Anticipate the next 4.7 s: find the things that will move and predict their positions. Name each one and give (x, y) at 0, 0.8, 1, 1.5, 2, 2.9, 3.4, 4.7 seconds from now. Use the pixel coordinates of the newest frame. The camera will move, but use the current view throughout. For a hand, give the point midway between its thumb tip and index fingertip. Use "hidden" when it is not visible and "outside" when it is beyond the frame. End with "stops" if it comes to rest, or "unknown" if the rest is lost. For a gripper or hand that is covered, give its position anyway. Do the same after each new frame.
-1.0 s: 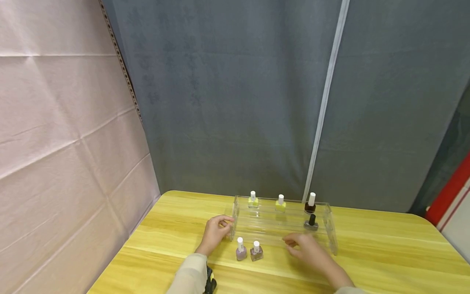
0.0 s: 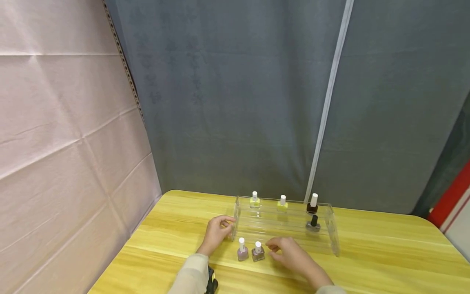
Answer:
dark mauve nail polish bottle with white cap: (258, 252) (258, 252) (258, 252) (257, 252) (257, 253) (266, 249) (271, 244) (282, 222)
right hand: (267, 254) (263, 253) (262, 253) (260, 256) (259, 256) (268, 252) (274, 246) (285, 225)

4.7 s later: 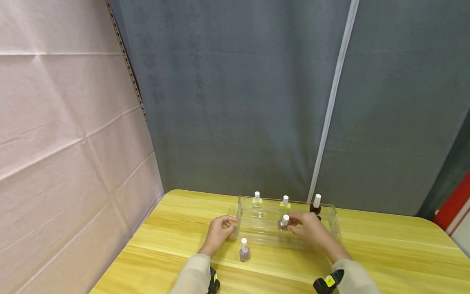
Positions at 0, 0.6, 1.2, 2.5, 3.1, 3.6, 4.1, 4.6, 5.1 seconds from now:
right hand: (288, 226) (288, 220) (288, 220) (287, 224) (287, 223) (288, 222) (289, 223) (284, 227) (272, 235)

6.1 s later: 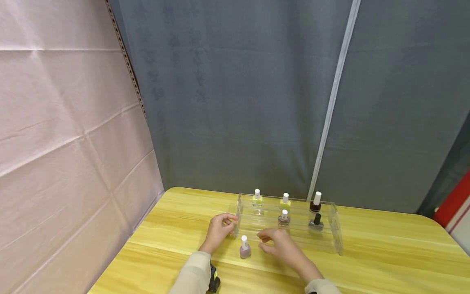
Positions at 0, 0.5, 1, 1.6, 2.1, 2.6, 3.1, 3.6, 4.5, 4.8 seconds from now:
light purple nail polish bottle with white cap: (245, 248) (245, 248) (245, 248) (244, 248) (245, 248) (245, 248) (249, 246) (252, 241) (258, 228) (258, 224)
right hand: (259, 243) (254, 248) (251, 251) (246, 253) (244, 254) (245, 252) (249, 252) (252, 247) (258, 233) (258, 228)

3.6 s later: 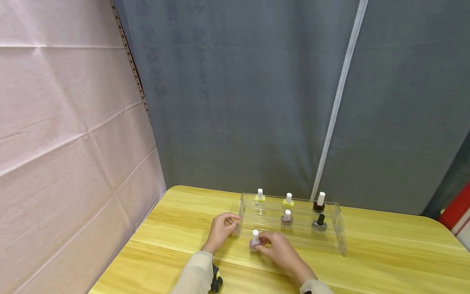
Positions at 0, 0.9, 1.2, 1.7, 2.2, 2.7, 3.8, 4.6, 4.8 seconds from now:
light purple nail polish bottle with white cap: (255, 241) (260, 228) (261, 224) (262, 216) (261, 208) (260, 206) (257, 210) stops
right hand: (254, 247) (261, 233) (261, 228) (263, 222) (261, 213) (260, 211) (257, 215) stops

